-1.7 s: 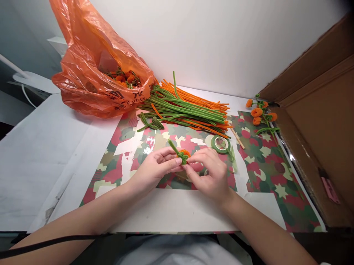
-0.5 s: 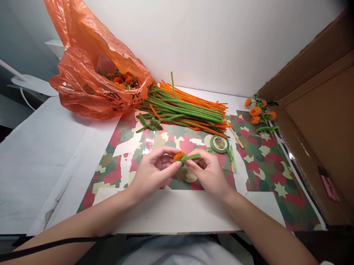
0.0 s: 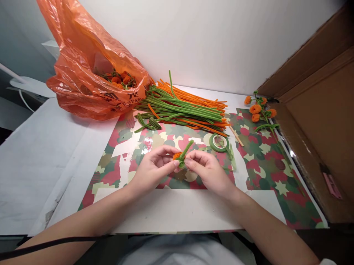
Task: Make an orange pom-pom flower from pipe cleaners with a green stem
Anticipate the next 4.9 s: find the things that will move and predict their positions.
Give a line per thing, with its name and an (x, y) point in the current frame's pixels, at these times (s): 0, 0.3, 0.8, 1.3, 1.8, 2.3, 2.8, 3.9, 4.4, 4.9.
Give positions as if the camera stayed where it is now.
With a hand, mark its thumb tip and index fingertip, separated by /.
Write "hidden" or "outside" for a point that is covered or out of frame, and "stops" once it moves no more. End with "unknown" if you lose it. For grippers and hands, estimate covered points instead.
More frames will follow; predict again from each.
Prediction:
left hand: (181, 162)/(179, 155) (182, 161)/(180, 157) (183, 166)/(181, 162) (184, 166)/(181, 162) (183, 163)/(181, 156) (180, 160)/(181, 153) (182, 158)/(185, 156) (181, 167)/(193, 157) (181, 160)/(183, 159) (183, 163)/(181, 159)
right hand: (184, 158)/(187, 167) (185, 163)/(184, 164) (187, 167)/(183, 172) (188, 166)/(185, 169) (186, 163)/(183, 162) (190, 163)/(186, 164) (190, 159)/(188, 157) (186, 165)/(181, 164) (183, 167)/(181, 168) (181, 163)/(184, 168)

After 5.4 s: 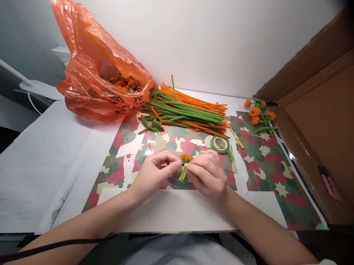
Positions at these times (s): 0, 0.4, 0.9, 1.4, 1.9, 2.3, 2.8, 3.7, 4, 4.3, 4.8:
left hand: (184, 162)/(178, 172) (183, 161)/(178, 168) (179, 163)/(179, 168) (186, 162)/(188, 160) (187, 161)/(186, 160) (182, 158)/(180, 158) (185, 159)/(181, 159) (181, 158)/(177, 160) (179, 164)/(179, 163) (182, 167)/(181, 163) (183, 174)/(179, 166)
right hand: (188, 169)/(183, 172) (187, 165)/(182, 167) (188, 165)/(184, 167) (187, 165)/(184, 164) (188, 161)/(186, 164) (186, 165)/(185, 165) (185, 166)/(186, 169) (186, 168)/(188, 171) (186, 164)/(188, 167) (185, 163)/(188, 165) (185, 175)/(183, 164)

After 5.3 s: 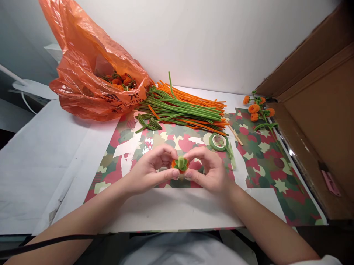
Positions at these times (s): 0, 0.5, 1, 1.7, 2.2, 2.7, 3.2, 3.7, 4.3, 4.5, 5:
orange pom-pom flower with green stem: (180, 164) (178, 163) (177, 160) (175, 157) (179, 166) (177, 170) (177, 172) (177, 171) (177, 172) (178, 172) (177, 169)
left hand: (179, 171)/(177, 164) (177, 166)/(187, 160) (180, 156)/(182, 160) (177, 161)/(179, 153) (182, 180)/(184, 156) (183, 186)/(192, 160) (184, 191)/(191, 167) (186, 180)/(187, 169) (181, 194)/(187, 160) (183, 184)/(187, 164) (180, 169)/(184, 165)
right hand: (183, 173)/(185, 163) (184, 167)/(184, 166) (181, 164)/(181, 165) (183, 161)/(183, 150) (181, 165)/(176, 170) (180, 168)/(176, 176) (179, 170)/(175, 177) (178, 171)/(180, 183) (180, 169)/(175, 177) (181, 168)/(172, 174) (178, 168)/(175, 177)

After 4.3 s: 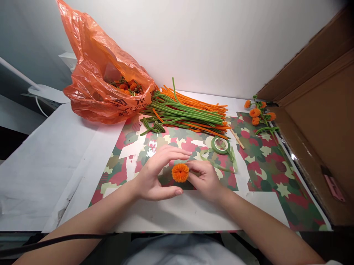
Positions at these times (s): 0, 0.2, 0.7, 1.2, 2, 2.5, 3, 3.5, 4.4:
orange pom-pom flower with green stem: (180, 173) (182, 174) (180, 170) (180, 170) (197, 169) (188, 172) (186, 169) (184, 162) (184, 157)
left hand: (185, 195)/(190, 161) (186, 185)/(190, 166) (183, 171)/(187, 167) (181, 170)/(187, 168) (184, 176)/(184, 162) (189, 176)/(191, 165) (184, 169)/(187, 165) (181, 163)/(184, 160) (185, 163)/(178, 163)
right hand: (184, 170)/(179, 178) (184, 170)/(176, 175) (182, 169)/(179, 179) (182, 170)/(182, 181) (193, 163)/(198, 174) (189, 167)/(191, 177) (193, 162)/(185, 163) (184, 164)/(183, 161) (187, 160)/(185, 158)

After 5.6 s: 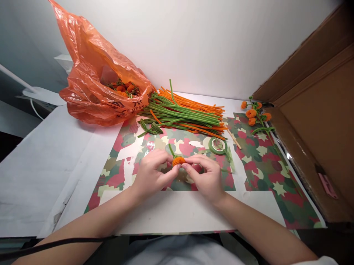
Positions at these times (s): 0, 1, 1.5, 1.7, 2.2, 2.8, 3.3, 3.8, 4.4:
orange pom-pom flower with green stem: (178, 160) (181, 160) (182, 161) (182, 161) (180, 161) (173, 155) (174, 159) (173, 161) (180, 165)
left hand: (178, 164)/(174, 169) (179, 164)/(181, 167) (179, 165)/(179, 169) (179, 165)/(178, 169) (178, 163)/(177, 173) (167, 151)/(172, 150) (174, 159)/(176, 156) (174, 158)/(176, 154) (179, 162)/(182, 161)
right hand: (185, 163)/(182, 163) (182, 165)/(184, 162) (186, 162)/(182, 162) (187, 162)/(183, 162) (184, 166)/(181, 160) (187, 166)/(183, 172) (189, 167)/(186, 175) (189, 167)/(186, 175) (189, 166)/(187, 168)

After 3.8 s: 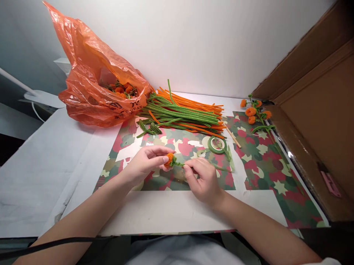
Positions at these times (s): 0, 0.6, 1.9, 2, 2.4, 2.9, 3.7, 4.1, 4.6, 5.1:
orange pom-pom flower with green stem: (171, 160) (179, 165) (167, 155) (166, 154) (169, 153) (174, 152) hidden hidden hidden (166, 154)
strip of green floral tape: (220, 168) (220, 168) (220, 168) (220, 168) (220, 168) (220, 168) (203, 168) (188, 166) (181, 158) (180, 161)
left hand: (172, 158)/(174, 154) (177, 162)/(180, 160) (170, 157)/(168, 155) (167, 155)/(167, 154) (164, 150)/(167, 147) (167, 152)/(172, 151) (214, 173)/(197, 181) (187, 163)/(183, 166) (175, 150)/(171, 153) (152, 163)/(149, 166)
right hand: (187, 166)/(184, 174) (187, 166)/(185, 168) (217, 133)/(216, 136) (219, 138)/(220, 139) (232, 149)/(230, 148) (235, 153)/(238, 155) (197, 177)/(201, 148) (188, 172)/(189, 180) (189, 167)/(187, 177) (199, 167)/(198, 166)

